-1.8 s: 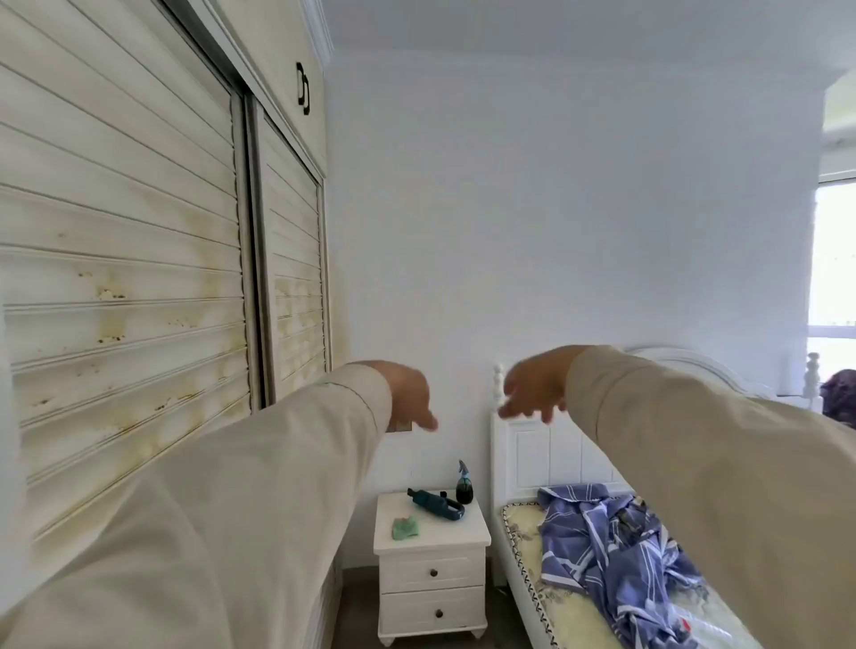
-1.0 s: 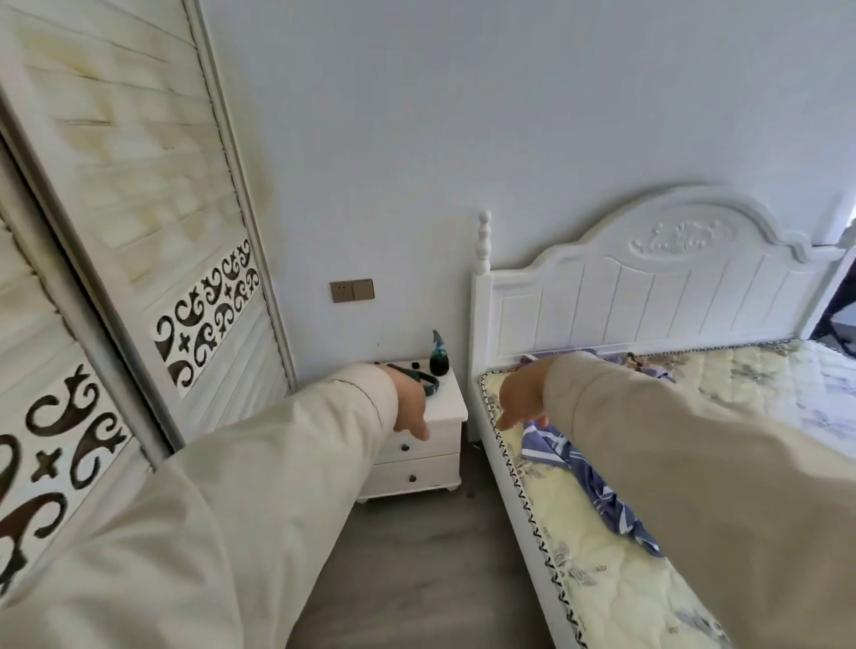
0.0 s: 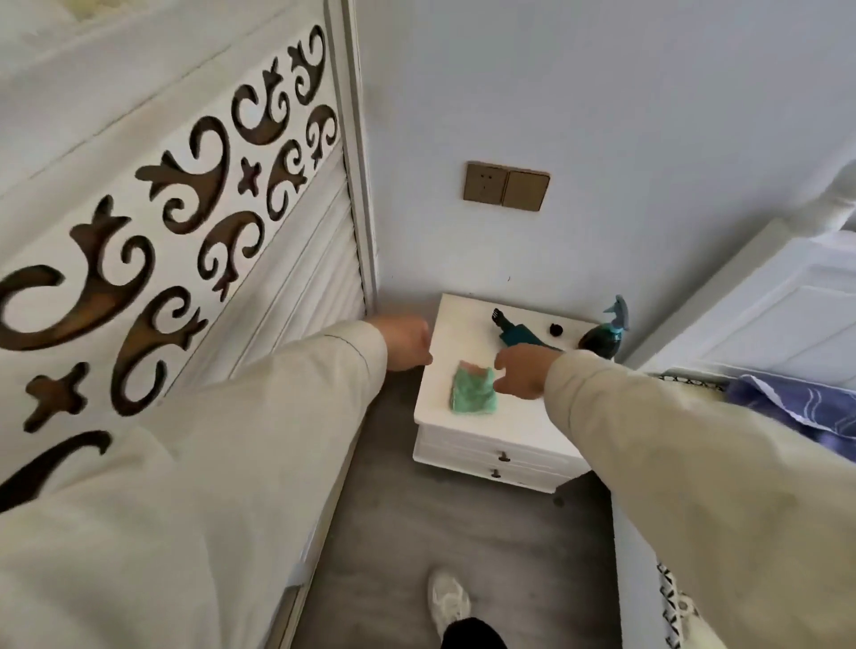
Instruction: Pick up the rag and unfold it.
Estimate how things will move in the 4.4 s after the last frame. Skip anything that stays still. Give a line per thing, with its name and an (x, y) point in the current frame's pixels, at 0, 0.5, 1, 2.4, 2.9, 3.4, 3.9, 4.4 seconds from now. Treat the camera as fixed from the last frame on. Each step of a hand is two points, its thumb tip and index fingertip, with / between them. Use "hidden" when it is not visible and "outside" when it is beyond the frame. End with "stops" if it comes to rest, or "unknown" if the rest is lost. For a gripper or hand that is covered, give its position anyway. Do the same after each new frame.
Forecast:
green and pink rag: (473, 389) (473, 389) (459, 387) outside hidden hidden hidden hidden
left hand: (433, 353)/(423, 347) (408, 389)/(400, 384) (400, 373)/(392, 384) unknown
right hand: (497, 377)/(504, 368) (477, 414)/(477, 411) (472, 377)/(477, 381) unknown

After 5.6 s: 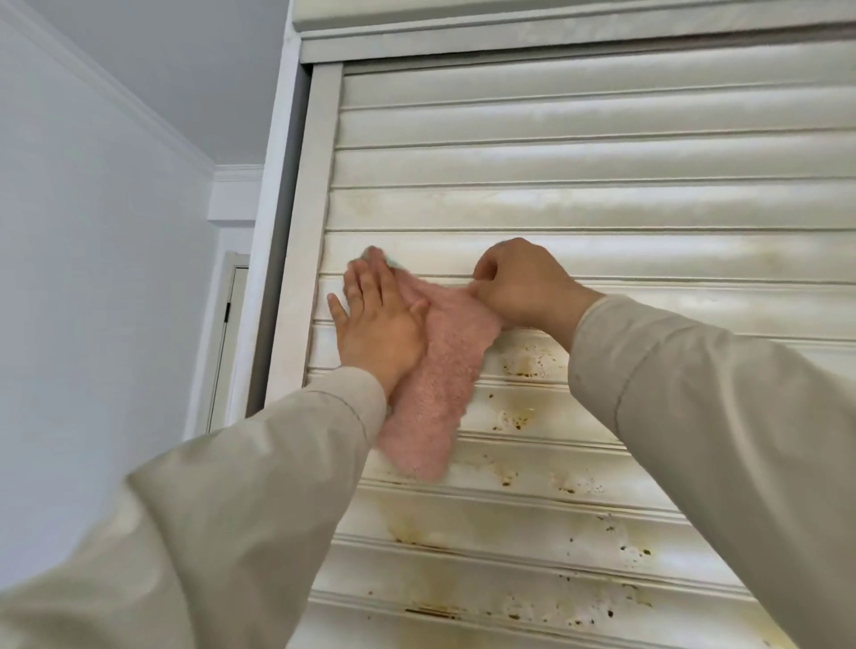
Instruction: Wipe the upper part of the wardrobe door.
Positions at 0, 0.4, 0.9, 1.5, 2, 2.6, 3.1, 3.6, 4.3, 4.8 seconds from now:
green and pink rag: (439, 368) (365, 349) (312, 353) (370, 361) (480, 362) (433, 329) (331, 286) (355, 320) (396, 336) (539, 356)
left hand: (418, 296)/(372, 254) (430, 296)/(379, 273) (383, 307)/(345, 268) (405, 300)/(392, 266) (529, 298)/(521, 269) (536, 331)/(515, 280) (423, 270)/(393, 234) (381, 248)/(375, 230) (415, 290)/(391, 245) (584, 301)/(561, 256)
right hand: (471, 282)/(475, 279) (508, 264)/(520, 217) (503, 251)/(506, 216) (507, 255)/(506, 218) (502, 246)/(498, 217) (517, 250)/(505, 229) (506, 245)/(501, 226) (506, 245)/(501, 227) (502, 252)/(497, 224) (533, 230)/(536, 200)

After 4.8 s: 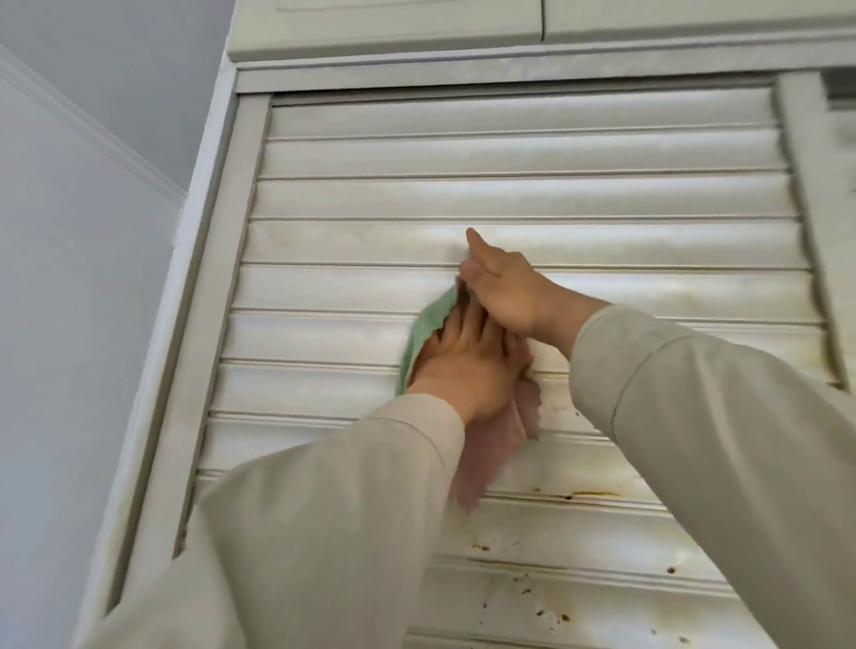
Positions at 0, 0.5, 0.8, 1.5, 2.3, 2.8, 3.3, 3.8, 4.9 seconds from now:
green and pink rag: (475, 395) (507, 384) (563, 385) (821, 363) (823, 376) (827, 439) (803, 340) (558, 376) (814, 426)
left hand: (519, 336)/(498, 288) (539, 320)/(485, 280) (605, 319)/(555, 273) outside outside outside outside/(818, 248) (616, 323)/(556, 274) outside
right hand: (463, 261)/(470, 230) (815, 299)/(849, 299) outside outside/(835, 358) outside outside/(850, 362) outside/(855, 373) outside/(854, 383) outside/(851, 380)

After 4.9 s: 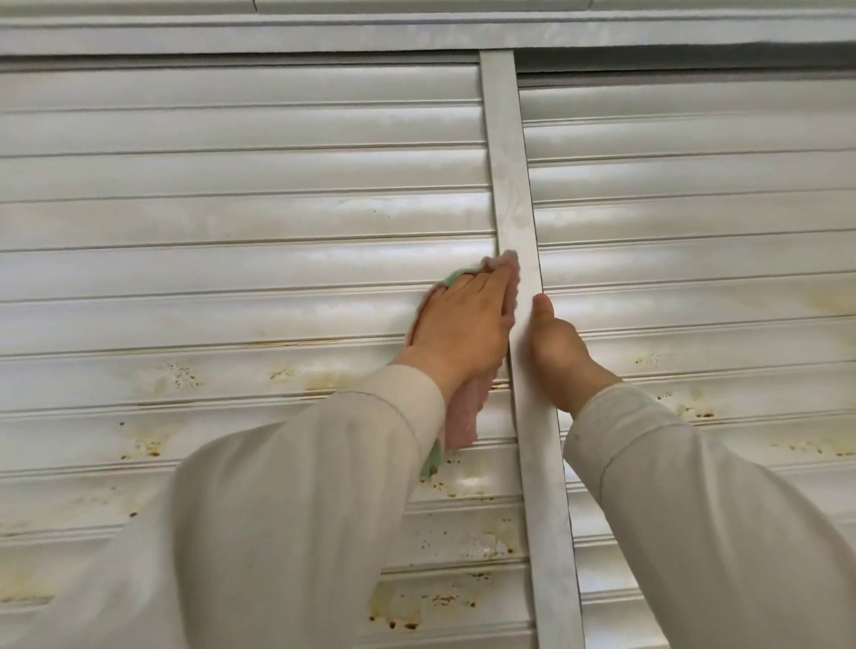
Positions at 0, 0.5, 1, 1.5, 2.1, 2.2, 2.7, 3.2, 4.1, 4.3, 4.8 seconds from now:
green and pink rag: (471, 368) (377, 371) (444, 346) (327, 348) (467, 338) (429, 340) (302, 386) (326, 381) outside (133, 402) (6, 395)
left hand: (505, 314)/(508, 260) (396, 304)/(400, 255) (404, 310)/(420, 261) (373, 330)/(382, 276) (494, 320)/(479, 262) (448, 323)/(427, 265) (336, 317)/(335, 286) (333, 329)/(315, 281) (56, 353)/(22, 309) (178, 386)/(154, 312) (102, 398)/(77, 315)
right hand: (543, 297)/(536, 326) (541, 294)/(541, 329) (545, 294)/(544, 332) (545, 297)/(544, 336) (553, 303)/(541, 327) (555, 301)/(544, 336) (528, 305)/(545, 335) (393, 289)/(431, 262) (199, 301)/(268, 251) (189, 298)/(269, 250) (195, 303)/(268, 251)

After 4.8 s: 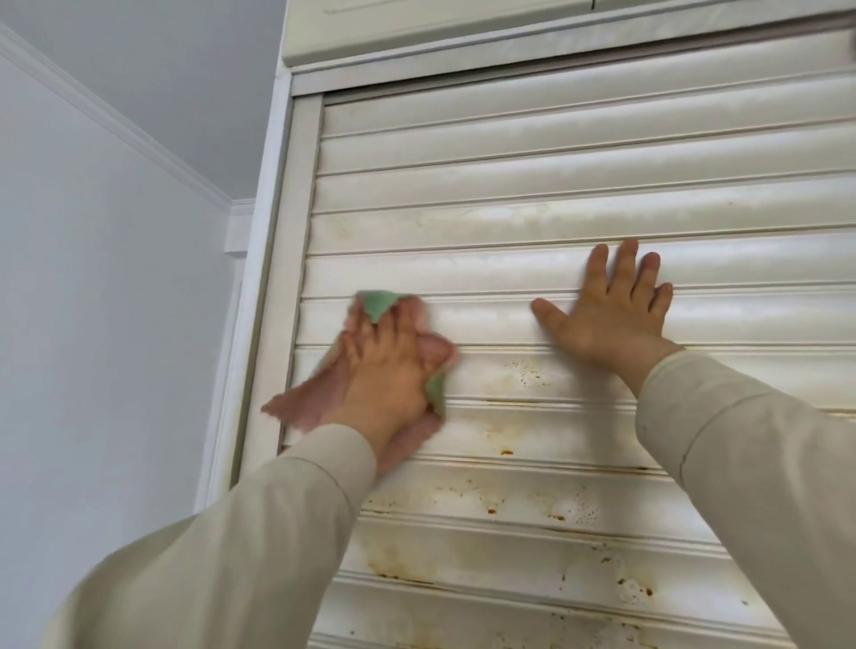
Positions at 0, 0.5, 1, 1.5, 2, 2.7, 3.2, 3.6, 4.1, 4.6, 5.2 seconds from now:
green and pink rag: (372, 379) (387, 434) (395, 450) (452, 443) (522, 473) (550, 472) (695, 485) outside (639, 473) outside (710, 455)
left hand: (441, 389)/(425, 308) (395, 378)/(378, 337) (451, 349)/(458, 341) (411, 351)/(418, 343) (550, 348)/(564, 345) (573, 348)/(593, 343) (720, 349)/(744, 341) outside (737, 354)/(735, 340) outside (626, 367)/(626, 335)
right hand: (535, 300)/(598, 249) (534, 301)/(600, 248) (535, 302)/(599, 250) (535, 302)/(599, 250) (546, 297)/(597, 249) outside outside outside outside outside outside

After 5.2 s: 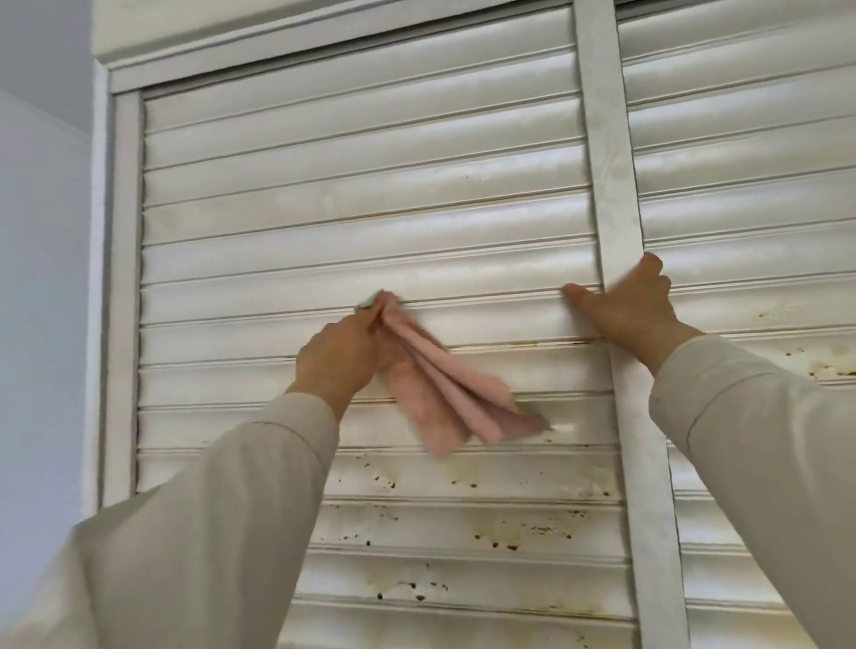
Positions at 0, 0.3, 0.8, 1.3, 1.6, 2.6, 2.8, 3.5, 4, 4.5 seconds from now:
green and pink rag: (441, 384) (283, 365) (517, 343) (470, 350) (515, 326) (516, 257) (527, 278) (507, 349) (376, 371) (449, 356)
left hand: (371, 324)/(385, 297) (374, 333)/(378, 316) (594, 363)/(605, 345) (552, 339)/(555, 348) (598, 370)/(601, 317) (602, 297)/(597, 247) (618, 316)/(600, 259) (595, 345)/(597, 361) (453, 359)/(453, 365) (517, 354)/(522, 370)
right hand: (563, 285)/(643, 259) (578, 277)/(641, 265) (602, 275)/(643, 273) (627, 259)/(641, 269) (626, 259)/(627, 275) (636, 262)/(636, 277) (631, 261)/(632, 277) (628, 263)/(642, 278) (603, 292)/(640, 283) (599, 298)/(640, 294)

